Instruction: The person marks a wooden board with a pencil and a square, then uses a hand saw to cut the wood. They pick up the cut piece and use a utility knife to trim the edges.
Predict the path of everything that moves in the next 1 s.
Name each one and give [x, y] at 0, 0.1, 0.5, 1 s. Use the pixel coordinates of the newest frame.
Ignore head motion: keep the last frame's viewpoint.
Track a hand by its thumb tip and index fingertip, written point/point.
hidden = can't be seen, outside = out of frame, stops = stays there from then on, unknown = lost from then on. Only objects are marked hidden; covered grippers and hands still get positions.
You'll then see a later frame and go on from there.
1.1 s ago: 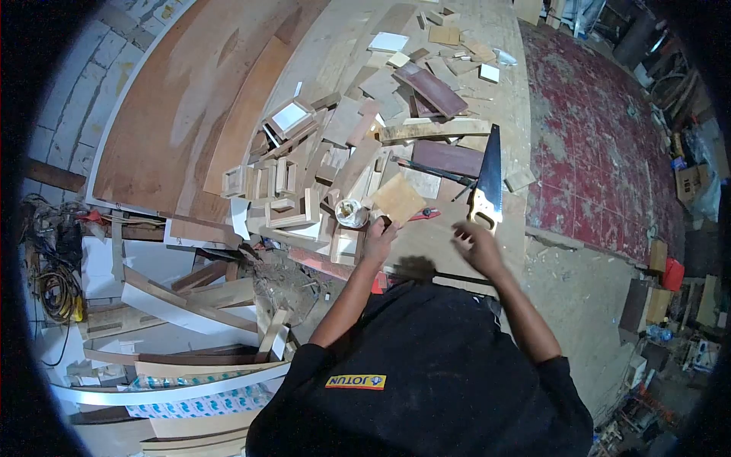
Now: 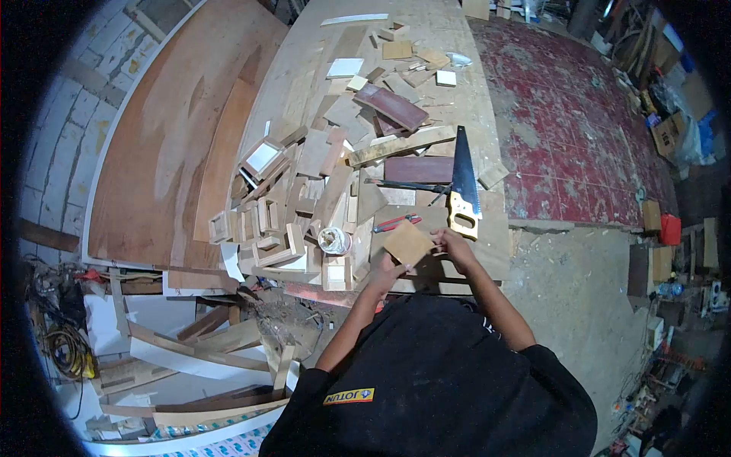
square light wooden piece: [408, 243] [421, 248] [494, 276] [522, 298]
left hand: [410, 264]/[406, 250] [417, 267]/[415, 251] [429, 202]/[426, 196] [414, 168]/[414, 159]
right hand: [435, 239]/[430, 235] [440, 239]/[435, 235] [496, 277]/[499, 272] [523, 301]/[528, 297]

